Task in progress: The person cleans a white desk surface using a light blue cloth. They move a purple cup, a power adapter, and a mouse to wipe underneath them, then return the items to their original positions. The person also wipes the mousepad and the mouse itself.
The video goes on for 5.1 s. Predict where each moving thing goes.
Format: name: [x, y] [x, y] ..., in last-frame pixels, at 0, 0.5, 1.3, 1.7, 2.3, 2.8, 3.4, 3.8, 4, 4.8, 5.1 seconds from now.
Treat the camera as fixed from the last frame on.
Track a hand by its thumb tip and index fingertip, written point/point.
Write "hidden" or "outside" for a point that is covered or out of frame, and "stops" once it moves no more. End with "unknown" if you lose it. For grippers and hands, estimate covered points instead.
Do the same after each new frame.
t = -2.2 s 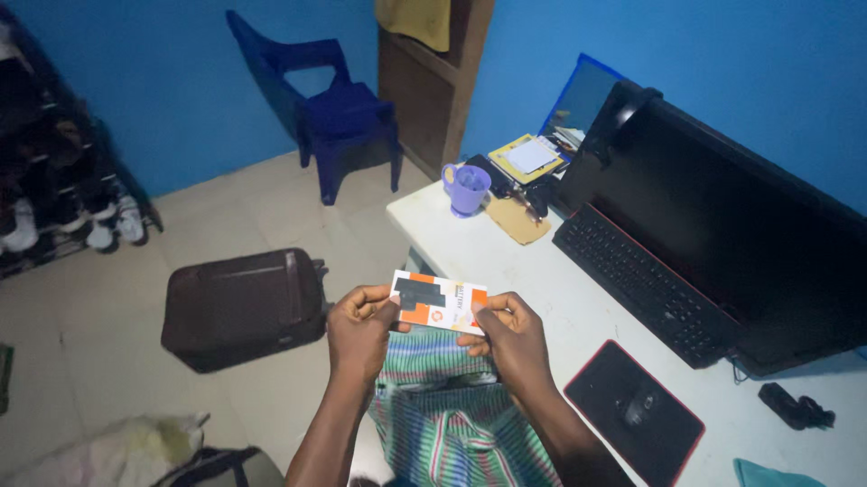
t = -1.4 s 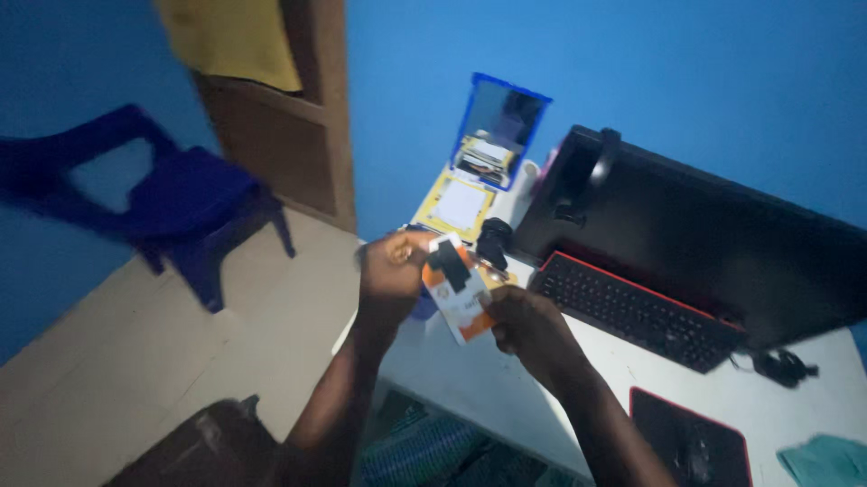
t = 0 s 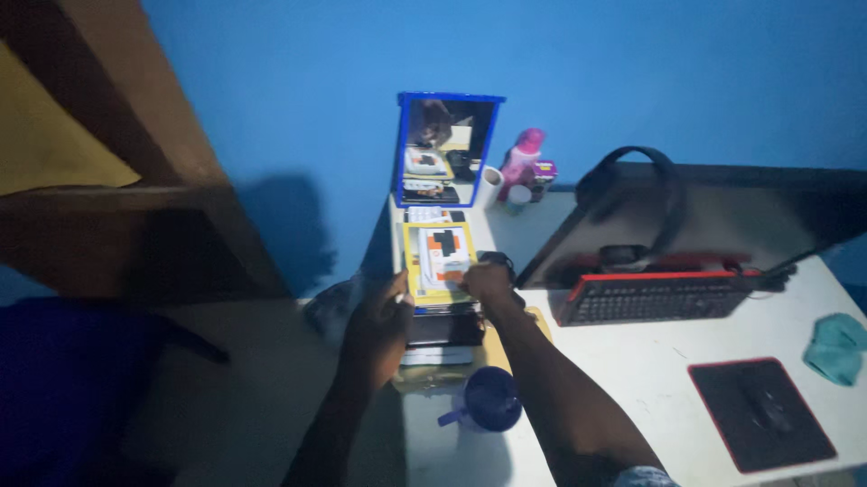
small orange and white box: [446, 258] hidden hidden hidden hidden hidden hidden outside outside hidden hidden
black computer mouse: [768, 409] [768, 409] [768, 409] [768, 409] [768, 409] [768, 409] [768, 409] [768, 409] [768, 409] [724, 334] [746, 334]
light blue cloth: [837, 348] [837, 348] [837, 348] [837, 348] [837, 348] [837, 348] [837, 348] [837, 348] [837, 348] [822, 299] outside
left hand: [406, 302]/[405, 277] [532, 276]/[522, 235] outside outside outside outside outside outside outside [803, 341]/[776, 341] [835, 331]/[799, 333]
right hand: [461, 284]/[469, 282] [570, 287]/[569, 270] outside outside outside outside outside outside outside [840, 306]/[836, 287] [844, 313]/[834, 292]

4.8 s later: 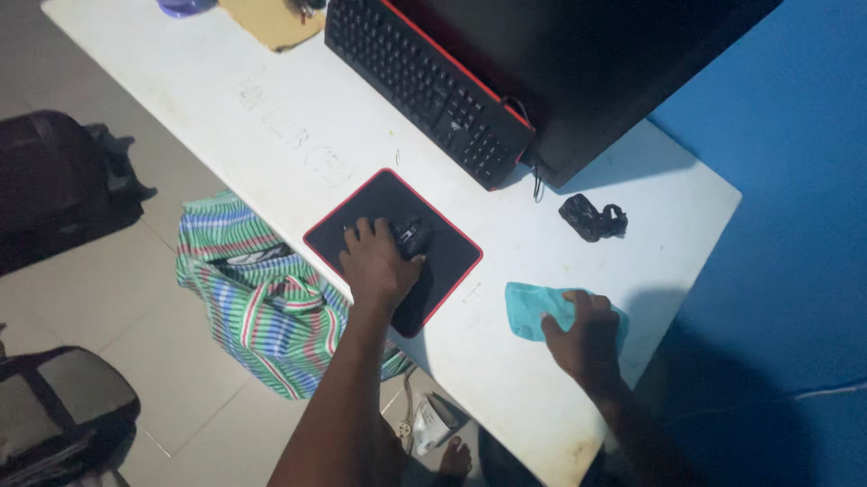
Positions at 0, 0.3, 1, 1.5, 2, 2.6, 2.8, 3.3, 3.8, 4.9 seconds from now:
black computer mouse: [409, 238] [406, 231] [363, 250] [359, 239] [354, 227] [336, 227] [339, 265] [359, 298] [338, 297] [312, 303]
light blue cloth: [555, 314] [597, 324] [500, 235] [350, 210] [384, 238] [353, 243] [381, 238] [402, 261] [391, 305] [345, 274]
left hand: [418, 263]/[383, 226] [418, 242]/[407, 233] [311, 269]/[361, 239] [341, 246]/[355, 209] [307, 236]/[343, 221] [319, 238]/[350, 227] [297, 248]/[320, 232] [342, 271]/[349, 268] [319, 265]/[333, 269] [280, 264]/[296, 264]
right hand: [546, 319]/[566, 297] [514, 300]/[533, 272] [506, 254]/[517, 223] [336, 233]/[332, 174] [376, 239]/[372, 226] [353, 241]/[338, 234] [387, 231]/[368, 205] [404, 293]/[403, 262] [411, 323]/[394, 310] [369, 294]/[352, 269]

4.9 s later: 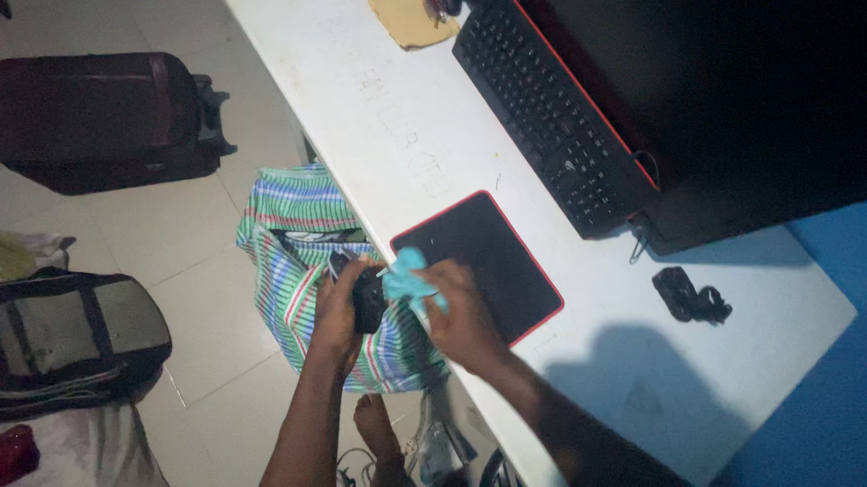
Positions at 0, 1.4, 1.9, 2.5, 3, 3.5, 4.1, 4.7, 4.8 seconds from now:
black computer mouse: [363, 294] [407, 274] [409, 272] [414, 271] [459, 278] [482, 276] [474, 282] [483, 282] [483, 282]
light blue cloth: [410, 280] [531, 281] [545, 301] [618, 316] [624, 334] [624, 334] [624, 334] [628, 336] [620, 339]
left hand: [361, 261]/[374, 263] [437, 277]/[429, 279] [438, 276]/[432, 277] [442, 272]/[441, 272] [439, 244]/[481, 262] [445, 253]/[442, 275] [473, 303]/[458, 261] [485, 365]/[478, 327] [480, 383]/[481, 338]
right hand: [433, 309]/[423, 279] [542, 305]/[539, 276] [549, 322]/[553, 287] [609, 331]/[624, 306] [458, 318]/[497, 261] [467, 300]/[506, 261] [501, 284]/[549, 270] [604, 344]/[614, 319] [608, 349]/[632, 316]

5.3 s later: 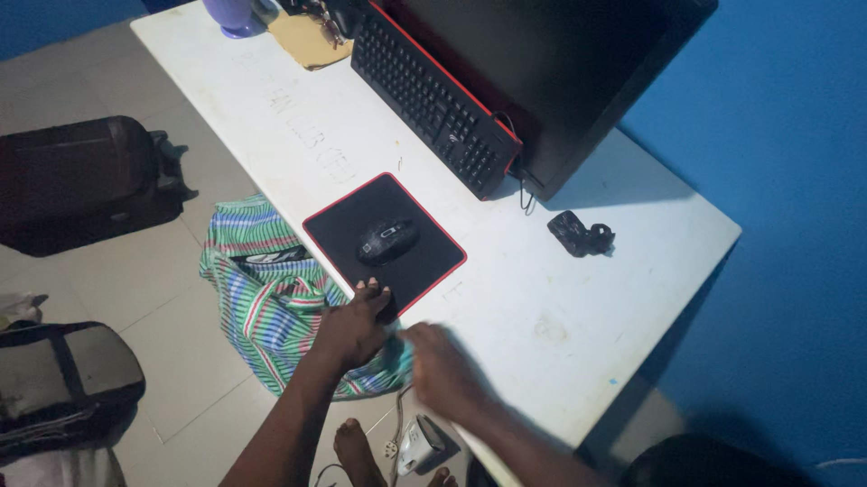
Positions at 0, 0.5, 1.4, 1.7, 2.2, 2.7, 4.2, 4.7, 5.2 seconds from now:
light blue cloth: [401, 354] [476, 309] [428, 413] [557, 366] [473, 332] [355, 390] [374, 152] [319, 97] [258, 96]
left hand: [379, 331]/[385, 289] [374, 333]/[384, 292] [373, 336]/[383, 294] [376, 337]/[381, 286] [372, 330]/[380, 291] [379, 301]/[371, 295] [297, 241]/[303, 213] [299, 212]/[297, 212] [251, 195]/[249, 168]
right hand: [425, 354]/[413, 333] [490, 328]/[482, 310] [445, 422]/[449, 400] [563, 386]/[570, 364] [490, 344]/[497, 326] [385, 401]/[376, 390] [394, 170]/[400, 151] [346, 114]/[351, 98] [281, 123]/[290, 109]

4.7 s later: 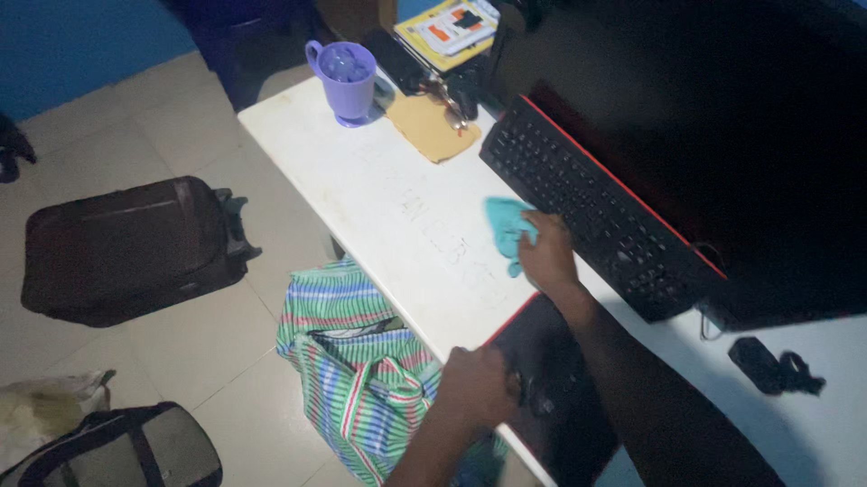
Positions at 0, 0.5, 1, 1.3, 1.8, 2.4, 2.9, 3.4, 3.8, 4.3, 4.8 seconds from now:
light blue cloth: [508, 229] [441, 233] [300, 155] [497, 242] [423, 244] [510, 253] [434, 278] [432, 374] [513, 261] [481, 194] [245, 162]
left hand: [509, 383]/[494, 372] [450, 362]/[438, 321] [444, 346]/[438, 321] [444, 364]/[439, 325] [439, 338]/[430, 315] [455, 302]/[439, 263] [434, 300]/[426, 269] [415, 302]/[407, 268] [358, 276]/[348, 243] [269, 203]/[272, 175] [186, 149]/[181, 116]
right hand: [524, 236]/[526, 215] [450, 248]/[457, 230] [318, 169]/[315, 152] [512, 233]/[513, 214] [444, 250]/[441, 229] [528, 269]/[528, 244] [461, 289]/[457, 279] [431, 383]/[421, 353] [507, 266]/[526, 238] [438, 213]/[446, 194] [272, 166]/[266, 146]

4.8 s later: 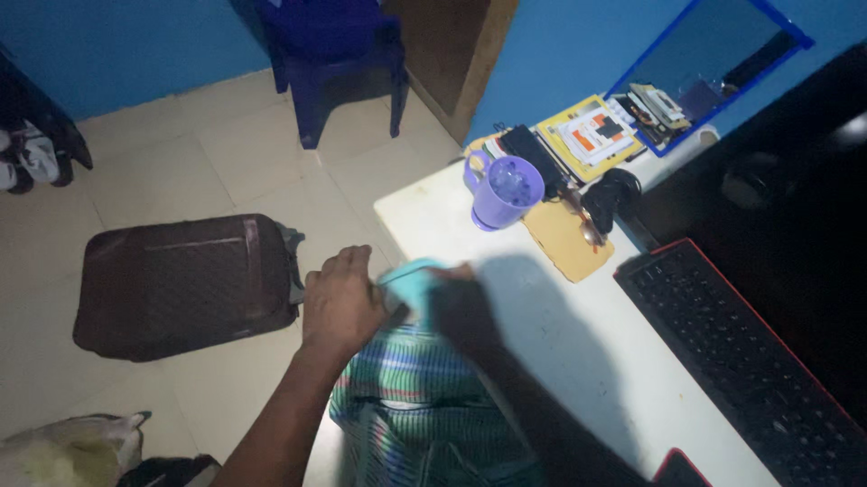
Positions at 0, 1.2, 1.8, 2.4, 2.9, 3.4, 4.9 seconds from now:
light blue cloth: [410, 288] [552, 343] outside outside outside outside outside
left hand: [371, 287]/[364, 245] [465, 333]/[449, 293] outside/[734, 477] outside outside outside outside
right hand: [439, 296]/[436, 274] [541, 377]/[534, 357] outside/[860, 486] outside outside outside outside

